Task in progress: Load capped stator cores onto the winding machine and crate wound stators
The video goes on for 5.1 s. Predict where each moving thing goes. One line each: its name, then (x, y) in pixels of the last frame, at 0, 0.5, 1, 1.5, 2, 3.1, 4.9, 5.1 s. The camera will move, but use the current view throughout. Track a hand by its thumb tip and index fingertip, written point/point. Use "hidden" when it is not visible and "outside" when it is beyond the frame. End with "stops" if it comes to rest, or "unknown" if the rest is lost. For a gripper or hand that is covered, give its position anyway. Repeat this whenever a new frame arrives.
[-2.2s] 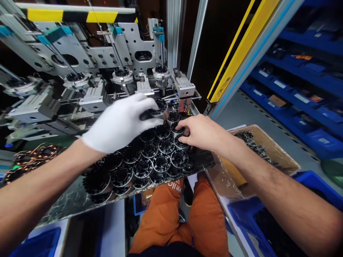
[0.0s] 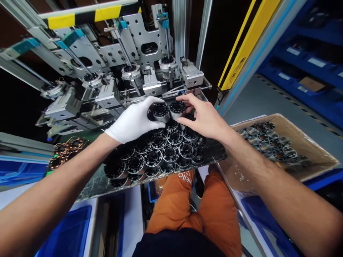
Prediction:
left hand: (165, 125)/(162, 104) (164, 125)/(160, 103) (154, 133)/(148, 101) (167, 235)/(174, 231) outside (285, 159)/(287, 156) (237, 239)/(242, 230) outside/(238, 226)
right hand: (180, 120)/(175, 101) (179, 120)/(175, 100) (203, 121)/(200, 108) (212, 141)/(209, 133) (274, 168)/(280, 152) (305, 218)/(315, 214) (255, 256)/(253, 246) (247, 246)/(245, 234)

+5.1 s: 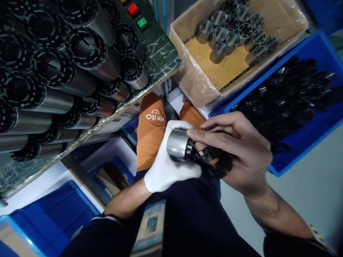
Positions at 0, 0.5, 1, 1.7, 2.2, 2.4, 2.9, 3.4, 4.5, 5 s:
steel stator core: (179, 144) (169, 149) (167, 137) (178, 133) (167, 126) (158, 127) (174, 136) (168, 138) (173, 148) (166, 146)
steel stator core: (184, 167) (181, 163) (178, 160) (179, 157) (196, 142) (192, 154) (177, 153) (172, 158) (174, 169) hidden
handful of black plastic end caps: (213, 158) (262, 144) (221, 171) (208, 166) (212, 166) (221, 172) (204, 151) (213, 161) (199, 165) (206, 168)
left hand: (197, 163)/(192, 133) (204, 155)/(178, 136) (136, 131)/(178, 120) (159, 120)/(182, 117) (158, 123)/(171, 119) (169, 134)/(152, 115) (164, 128)/(183, 136) (150, 134)/(174, 128) (169, 151)/(178, 136) (191, 159)/(171, 132)
right hand: (199, 145)/(190, 135) (258, 121)/(236, 124) (204, 156)/(201, 146) (191, 153)/(187, 151) (193, 156)/(214, 130) (193, 169)/(194, 139) (191, 145)/(203, 145) (191, 160)/(194, 137) (177, 163)/(178, 140) (191, 158)/(200, 149)

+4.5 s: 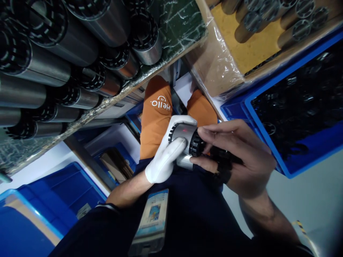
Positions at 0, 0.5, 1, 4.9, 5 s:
steel stator core: (185, 138) (178, 135) hidden hidden hidden
handful of black plastic end caps: (221, 161) (232, 165) (217, 158) hidden hidden
left hand: (181, 141)/(192, 125) (209, 152)/(184, 120) unknown
right hand: (190, 156)/(199, 128) (210, 151)/(228, 142) (199, 157)/(210, 128) unknown

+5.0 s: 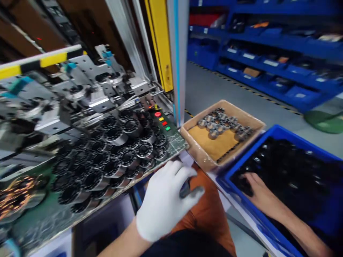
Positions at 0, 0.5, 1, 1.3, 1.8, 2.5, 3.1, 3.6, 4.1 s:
steel stator core: hidden hidden (233, 131) (222, 203) (191, 212) (181, 211) (181, 213) (177, 203) (173, 195)
steel stator core: hidden hidden (231, 144) (216, 225) (189, 234) (183, 239) (180, 236) (178, 227) (177, 219)
handful of black plastic end caps: hidden hidden (249, 188) (261, 184) (262, 191) (205, 232) (207, 233) (209, 228) hidden
left hand: (198, 185)/(195, 178) (225, 133)/(221, 127) (226, 144)/(230, 136) (213, 193)/(226, 207) (186, 201)/(195, 200) (171, 203)/(187, 197) (180, 213)/(189, 196) unknown
right hand: (241, 188)/(238, 181) (247, 196)/(238, 182) (251, 196)/(239, 180) (252, 182)/(251, 177) (256, 185)/(251, 175) (187, 237)/(191, 214) (189, 232)/(194, 208) (200, 221)/(188, 208) unknown

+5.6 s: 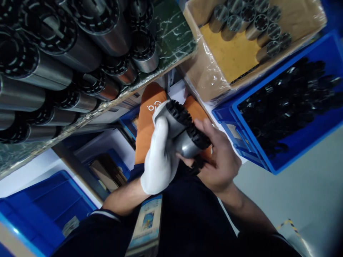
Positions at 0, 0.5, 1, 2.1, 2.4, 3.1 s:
steel stator core: (174, 119) (176, 132) hidden (188, 137) (186, 136) (186, 142)
steel stator core: (190, 142) (190, 155) hidden (191, 161) (189, 160) (188, 166)
handful of black plastic end caps: hidden hidden (260, 133) (221, 157) (216, 165) (212, 167)
left hand: (165, 110)/(178, 109) (168, 109)/(187, 121) unknown
right hand: (180, 155)/(204, 126) (189, 153)/(193, 136) (258, 134)/(253, 125) (201, 153)/(220, 126) (202, 156)/(215, 137) (199, 156)/(206, 148)

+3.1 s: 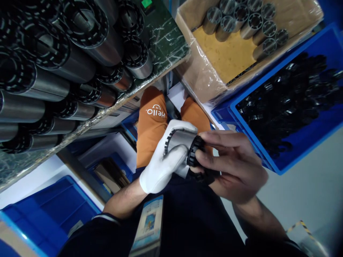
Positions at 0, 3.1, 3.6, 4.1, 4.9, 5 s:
steel stator core: (181, 146) outside hidden hidden hidden hidden
steel stator core: (183, 170) hidden outside hidden hidden hidden
left hand: (183, 143)/(193, 132) outside unknown

